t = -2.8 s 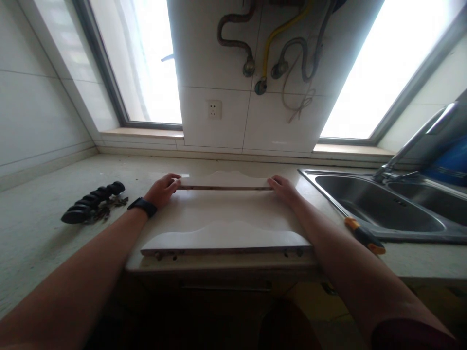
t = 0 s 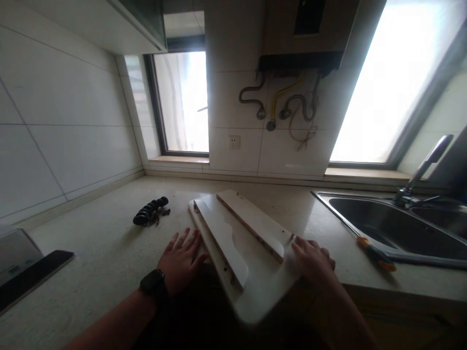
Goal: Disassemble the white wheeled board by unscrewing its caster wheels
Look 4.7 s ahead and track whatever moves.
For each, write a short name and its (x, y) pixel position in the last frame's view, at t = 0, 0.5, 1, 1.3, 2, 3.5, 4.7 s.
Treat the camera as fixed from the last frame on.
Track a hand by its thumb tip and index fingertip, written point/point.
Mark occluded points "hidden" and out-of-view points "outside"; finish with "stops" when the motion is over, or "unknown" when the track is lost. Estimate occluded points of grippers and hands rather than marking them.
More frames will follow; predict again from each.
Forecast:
white rectangular board: (235, 241) (224, 247) (214, 234) (206, 225) (196, 215) (195, 210) (195, 206)
white wavy-edged panel: (242, 223) (238, 229) (225, 226) (216, 218) (207, 208) (207, 202) (206, 200)
white wavy-edged panel: (218, 240) (200, 236) (191, 222) (184, 214) (180, 205) (180, 200) (180, 198)
left hand: (204, 255)/(204, 236) (161, 259)/(170, 242) (168, 280)/(177, 254) (176, 271)/(182, 251) (174, 255)/(180, 238) (176, 263)/(188, 247) (174, 264)/(188, 249)

